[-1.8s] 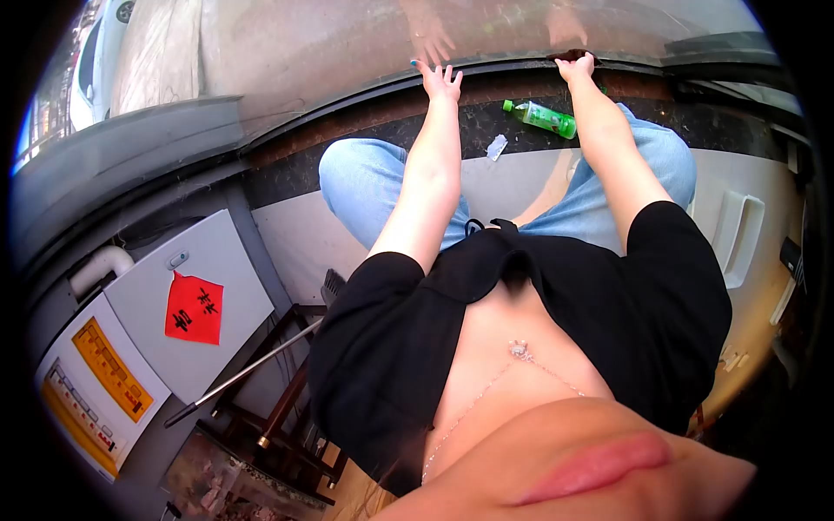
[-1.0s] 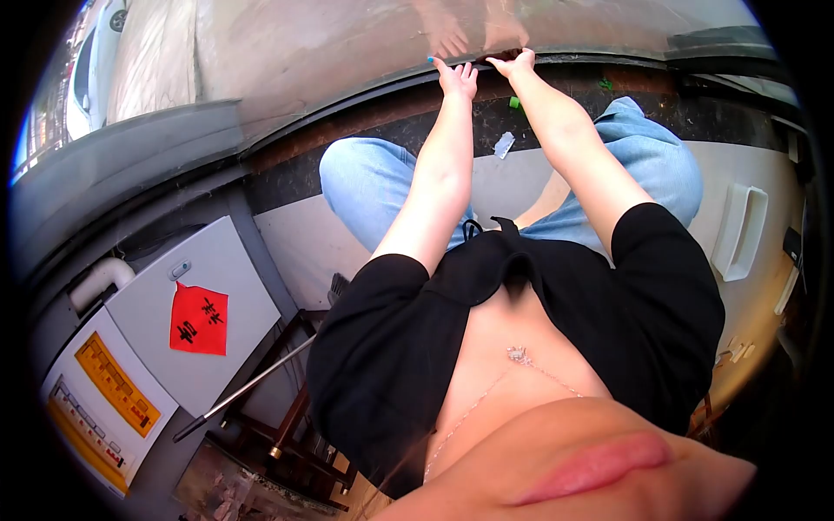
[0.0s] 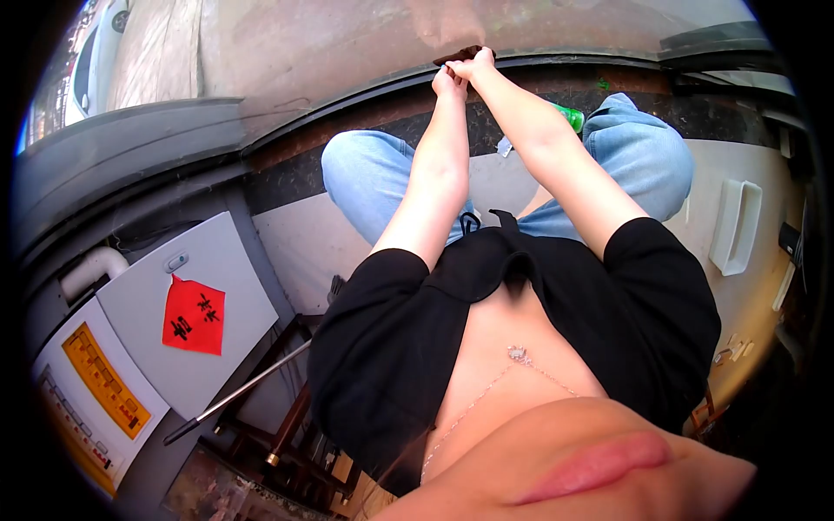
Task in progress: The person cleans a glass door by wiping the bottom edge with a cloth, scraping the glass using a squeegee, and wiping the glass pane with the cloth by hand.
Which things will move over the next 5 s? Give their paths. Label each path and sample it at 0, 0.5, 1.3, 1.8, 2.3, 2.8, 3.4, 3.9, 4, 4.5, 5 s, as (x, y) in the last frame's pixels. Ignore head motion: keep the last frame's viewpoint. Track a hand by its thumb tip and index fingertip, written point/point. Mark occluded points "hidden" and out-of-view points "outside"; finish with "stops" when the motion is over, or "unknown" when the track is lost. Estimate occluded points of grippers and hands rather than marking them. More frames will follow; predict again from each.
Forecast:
dark brown cloth: (461, 55) (479, 50) (411, 71) (438, 68) (421, 71) (365, 85) (409, 73) (418, 57) (424, 53) (430, 49) (421, 56)
left hand: (442, 66)/(451, 60) (463, 57)/(463, 53) (373, 88)/(386, 77) (404, 78)/(420, 58) (383, 83)/(401, 65) (337, 98)/(348, 78) (375, 79)/(387, 64) (393, 63)/(407, 57) (392, 61)/(408, 53) (391, 54)/(410, 44) (384, 67)/(402, 46)
right hand: (478, 48)/(464, 47) (505, 45)/(500, 47) (528, 46)/(514, 51) (524, 50)/(510, 55) (531, 46)/(517, 52) (522, 41)/(504, 45) (524, 36)/(498, 48) (511, 33)/(480, 42) (512, 33)/(481, 43) (515, 24)/(471, 38) (512, 29)/(473, 44)

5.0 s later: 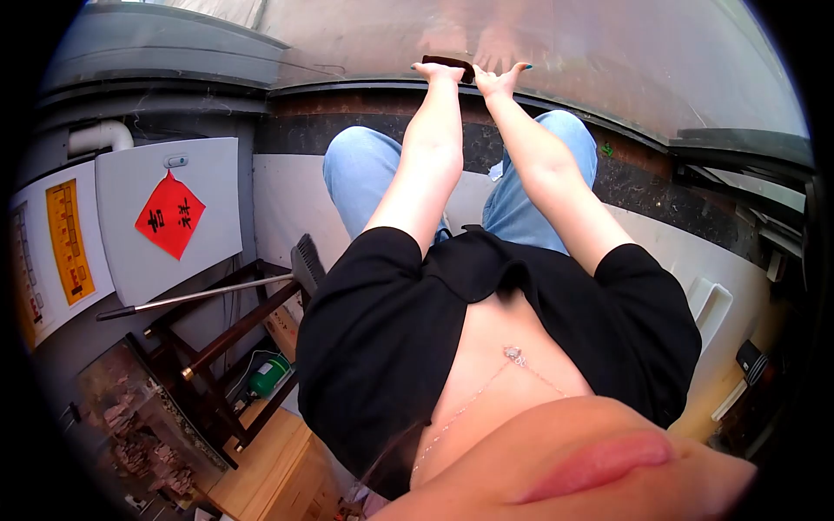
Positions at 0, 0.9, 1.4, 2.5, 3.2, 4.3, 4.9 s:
dark brown cloth: (450, 64) (441, 65) (436, 70) (397, 71) (349, 77) (335, 76) (338, 79)
left hand: (416, 62)/(438, 50) (426, 64)/(439, 62) (420, 70)/(433, 70) (393, 79)/(400, 75) (340, 86)/(349, 84) (341, 76)/(335, 77) (337, 81)/(338, 79)
right hand: (532, 66)/(497, 70) (441, 72)/(433, 72) (448, 72)/(445, 69) (403, 70)/(412, 72) (363, 74)/(365, 72) (343, 82)/(347, 74) (343, 84)/(343, 84)

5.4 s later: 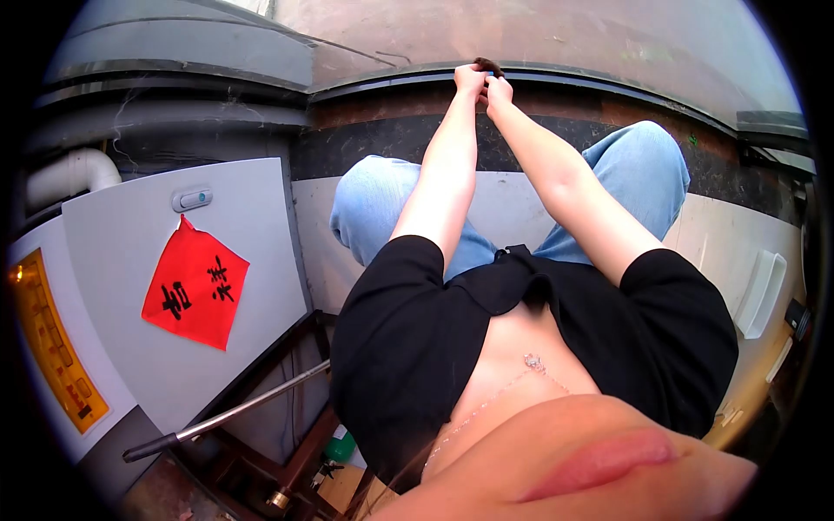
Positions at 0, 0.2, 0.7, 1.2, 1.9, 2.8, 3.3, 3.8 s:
dark brown cloth: (487, 65) (499, 64) (446, 58) (430, 26) (43, 144) (78, 383) (108, 390) (102, 386)
left hand: (487, 72)/(487, 68) (499, 71)/(497, 65) (441, 58)/(435, 56) (415, 32)/(409, 28) unknown
right hand: (485, 77)/(489, 73) (506, 74)/(511, 71) (476, 56)/(476, 60) (444, 19)/(439, 27) unknown

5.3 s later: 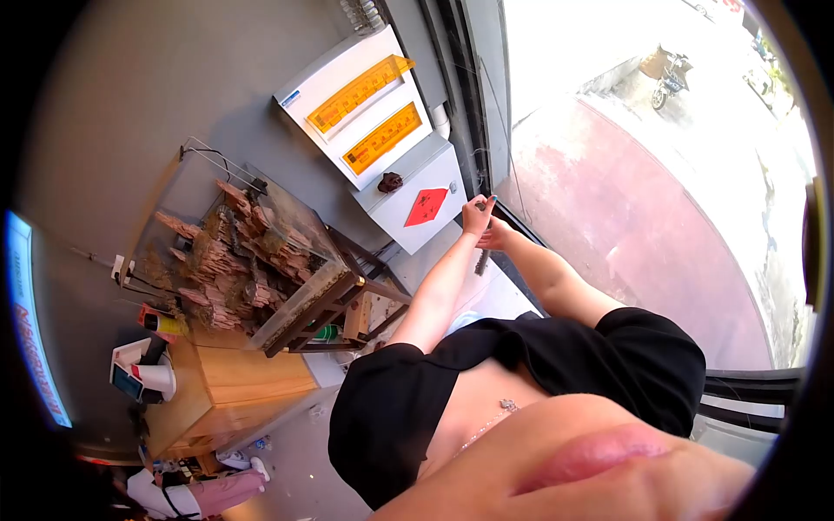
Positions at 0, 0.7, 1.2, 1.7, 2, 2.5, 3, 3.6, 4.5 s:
broom with long metal handle: (486, 241) (518, 292) (530, 302) (547, 310) (554, 275) (468, 111) (467, 104) (488, 162) (539, 186)
left hand: (495, 198)/(485, 208) (537, 351)/(532, 336) (536, 335)/(530, 343) (555, 406)/(548, 399) (561, 380)/(560, 368) (487, 204)/(506, 213) (484, 194)/(495, 196) (505, 245)/(517, 250) (566, 269)/(555, 261)
right hand: (487, 213)/(475, 229) (527, 285)/(516, 289) (539, 373)/(543, 378) (541, 462)/(542, 453) (554, 435)/(557, 412) (497, 288)/(507, 242) (493, 256)/(497, 226) (515, 294)/(519, 269) (555, 319)/(566, 287)

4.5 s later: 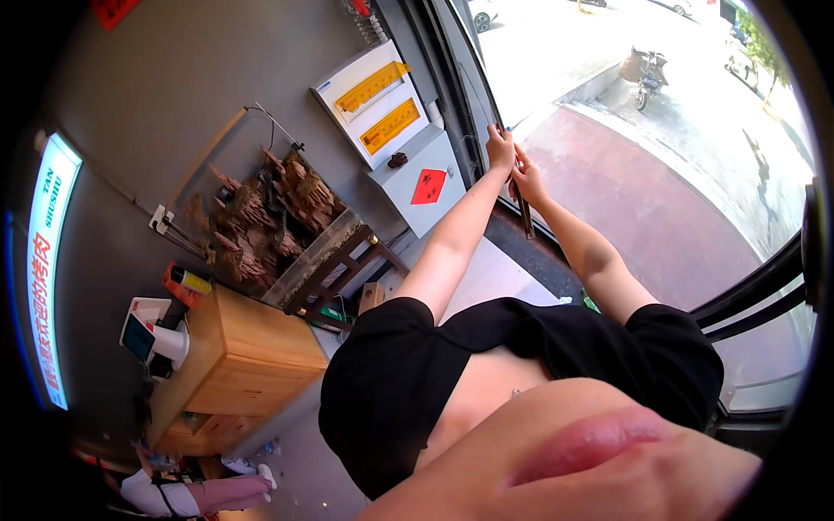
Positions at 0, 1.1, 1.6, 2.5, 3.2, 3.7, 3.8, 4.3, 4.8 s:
broom with long metal handle: (490, 104) (511, 169) (485, 111) (476, 163) (493, 150) (485, 154) (484, 156) (482, 169) (482, 168)
left hand: (508, 130)/(502, 131) (526, 202)/(520, 205) (501, 135)/(485, 123) (490, 189)/(482, 186) (509, 180)/(493, 167) (500, 182)/(487, 173) (500, 186)/(488, 176) (497, 196)/(485, 188) (494, 182)/(488, 183)
right hand: (512, 166)/(514, 145) (528, 231)/(530, 212) (505, 168)/(508, 150) (488, 206)/(485, 204) (511, 205)/(512, 188) (506, 203)/(506, 185) (506, 208)/(506, 191) (497, 214)/(497, 201) (490, 195)/(488, 192)

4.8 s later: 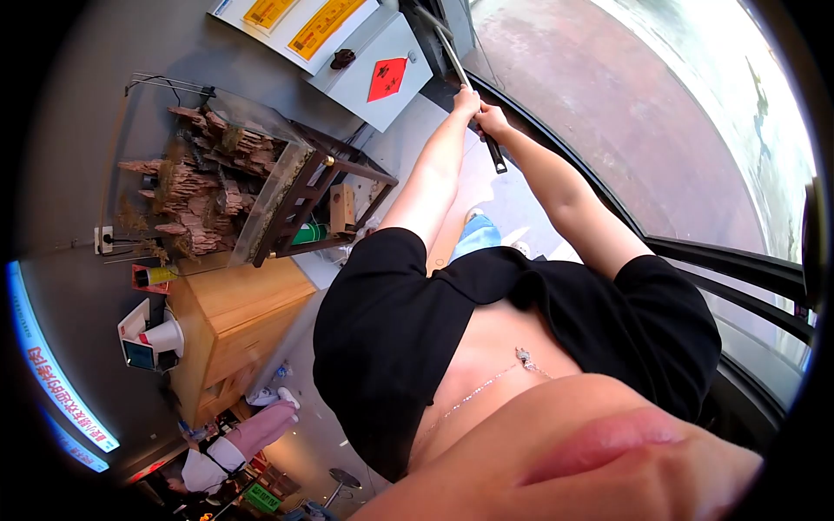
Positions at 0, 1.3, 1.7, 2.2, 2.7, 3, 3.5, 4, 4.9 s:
broom with long metal handle: (460, 74) (502, 75) (479, 55) (461, 39) (474, 49) (478, 51) (446, 37) (458, 38) (475, 47)
left hand: (476, 91)/(467, 90) (514, 91)/(515, 93) (492, 71)/(493, 71) (477, 54)/(479, 55) (504, 63)/(507, 68) (508, 74)/(509, 80) (477, 52)/(480, 58) (478, 49)/(481, 52) (506, 64)/(508, 70)
right hand: (473, 114)/(469, 109) (512, 100)/(508, 102) (486, 71)/(488, 77) (472, 54)/(473, 57) (494, 67)/(495, 70) (502, 73)/(503, 76) (471, 53)/(472, 56) (471, 50)/(471, 53) (498, 66)/(499, 70)

